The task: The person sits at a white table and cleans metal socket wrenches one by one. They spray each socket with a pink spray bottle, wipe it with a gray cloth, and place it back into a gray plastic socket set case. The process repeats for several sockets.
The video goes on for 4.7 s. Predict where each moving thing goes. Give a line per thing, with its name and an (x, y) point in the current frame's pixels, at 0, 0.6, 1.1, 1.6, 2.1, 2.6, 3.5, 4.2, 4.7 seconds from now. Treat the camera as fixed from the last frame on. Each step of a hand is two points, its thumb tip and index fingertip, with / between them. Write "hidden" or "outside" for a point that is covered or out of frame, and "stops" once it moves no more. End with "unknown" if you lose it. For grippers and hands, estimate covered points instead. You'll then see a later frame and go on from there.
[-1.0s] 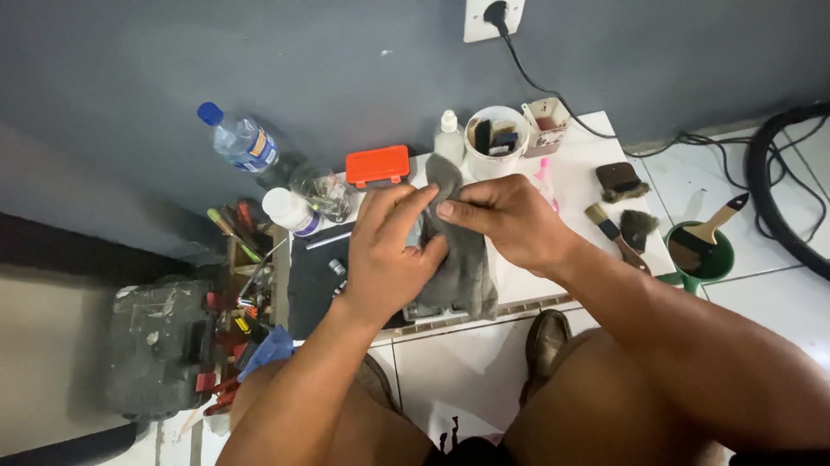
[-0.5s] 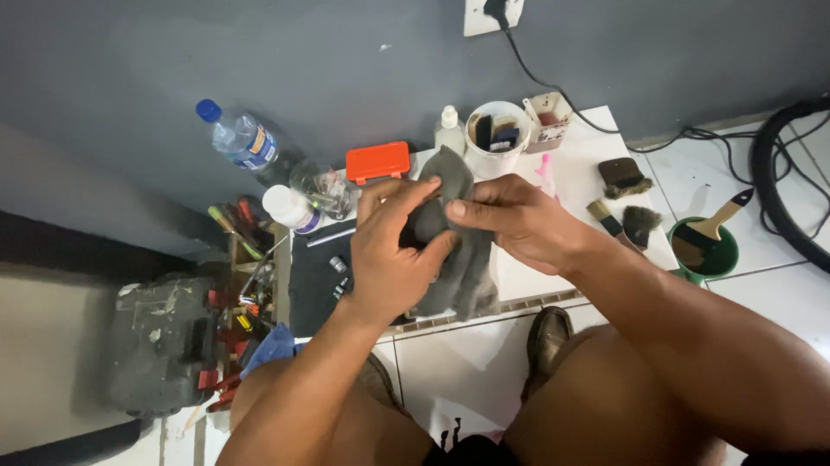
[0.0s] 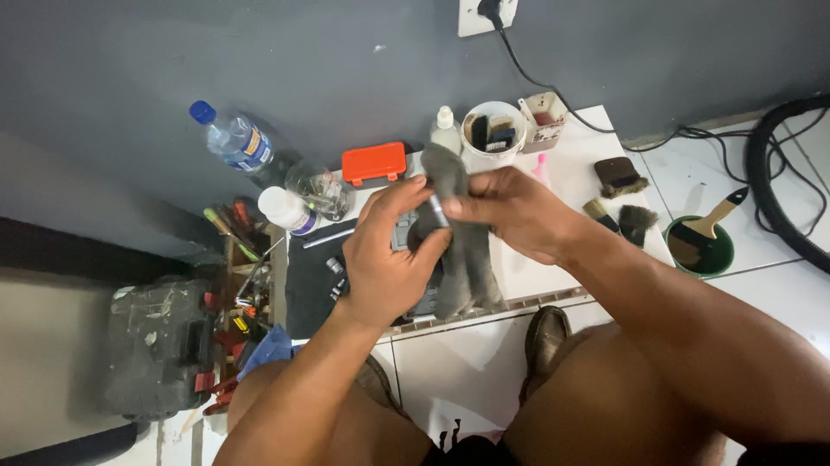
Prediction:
gray cloth: (459, 243) (459, 246) (460, 216) (439, 244) (452, 255) (456, 256) (461, 260) (448, 245) (445, 243)
chrome metal socket: (438, 211) (424, 199) (411, 188) hidden hidden hidden (440, 218) (412, 201) hidden
left hand: (443, 221)/(420, 178) (440, 211)/(432, 181) (422, 198)/(387, 166) (429, 214)/(415, 155) (428, 235)/(427, 166) (443, 230)/(423, 162) (452, 218)/(417, 154) (434, 206)/(409, 189) (428, 210)/(424, 201)
right hand: (443, 203)/(460, 216) (443, 208)/(461, 222) (469, 149)/(483, 201) (419, 228)/(420, 205) (435, 204)/(463, 233) (448, 184)/(453, 226) (443, 179)/(439, 224) (450, 174)/(440, 207) (431, 191)/(426, 167)

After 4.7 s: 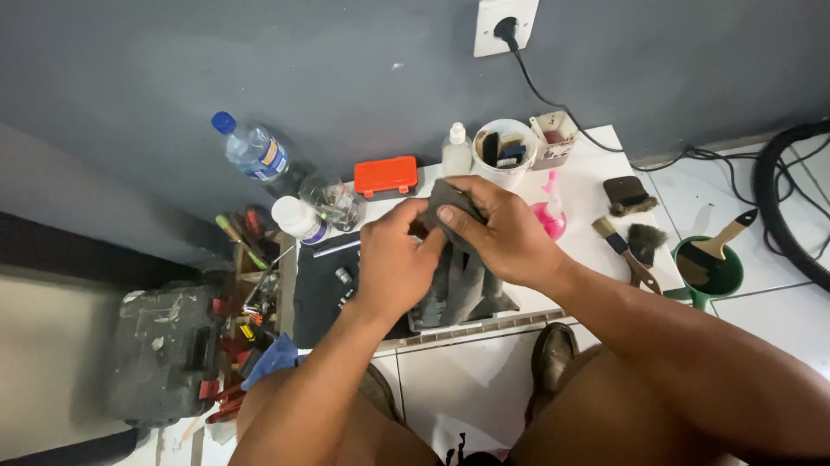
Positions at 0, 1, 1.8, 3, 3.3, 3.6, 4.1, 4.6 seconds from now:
gray cloth: (459, 259) (481, 267) (481, 257) (546, 254) (575, 258) (571, 263) (560, 260) (557, 266)
chrome metal socket: hidden hidden (457, 205) (482, 234) (476, 265) (471, 288) (482, 300) (482, 302)
left hand: (443, 225)/(439, 217) (472, 244)/(467, 223) (465, 217)/(464, 218) (480, 242)/(477, 258) (479, 273)/(475, 273) (466, 293)/(464, 286) (479, 299)/(476, 294) (440, 265)/(437, 269)
right hand: (448, 208)/(442, 184) (476, 184)/(503, 219) (475, 171)/(468, 202) (538, 192)/(562, 221) (550, 207)/(596, 220) (547, 221)/(589, 236) (532, 219)/(546, 235) (518, 216)/(557, 232)

